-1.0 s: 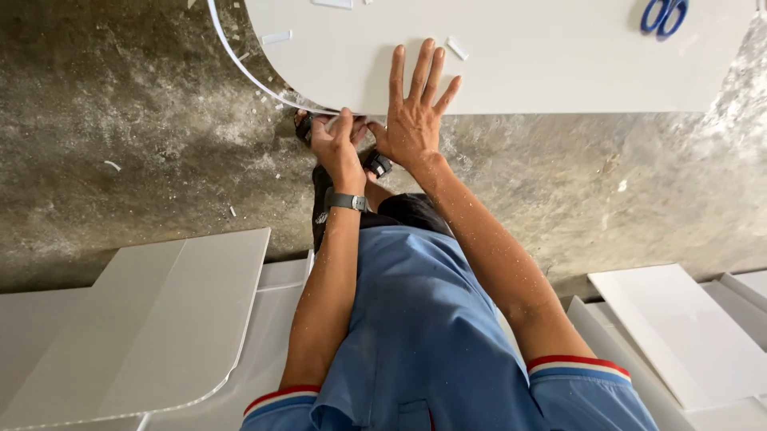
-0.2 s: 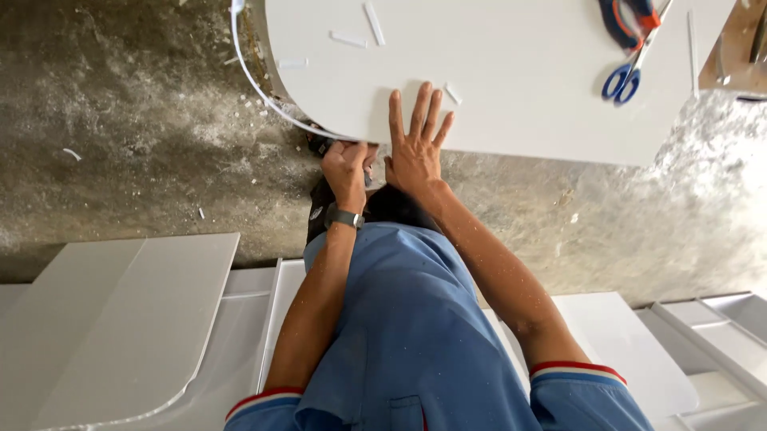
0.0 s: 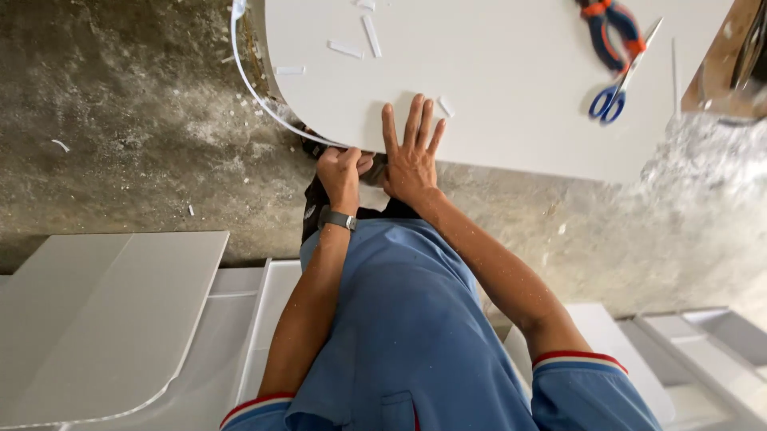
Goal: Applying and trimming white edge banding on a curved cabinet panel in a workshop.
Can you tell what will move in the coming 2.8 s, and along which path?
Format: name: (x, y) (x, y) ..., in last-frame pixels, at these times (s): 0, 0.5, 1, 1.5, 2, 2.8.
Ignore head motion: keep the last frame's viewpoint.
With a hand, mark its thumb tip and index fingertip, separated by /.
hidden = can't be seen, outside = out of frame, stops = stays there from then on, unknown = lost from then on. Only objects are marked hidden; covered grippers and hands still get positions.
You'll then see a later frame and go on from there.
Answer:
white edge banding strip: (252, 91) (265, 108) (274, 122) (276, 123) (273, 123) (277, 129)
left hand: (356, 148)/(360, 147) (357, 149)/(361, 150) (358, 151)/(362, 151) (353, 167)/(354, 157) (354, 152)/(356, 151) (357, 170)/(356, 161)
right hand: (387, 172)/(394, 111) (412, 162)/(390, 115) (407, 161)/(392, 116) (408, 161)/(389, 119) (409, 160)/(387, 117) (409, 169)/(390, 119)

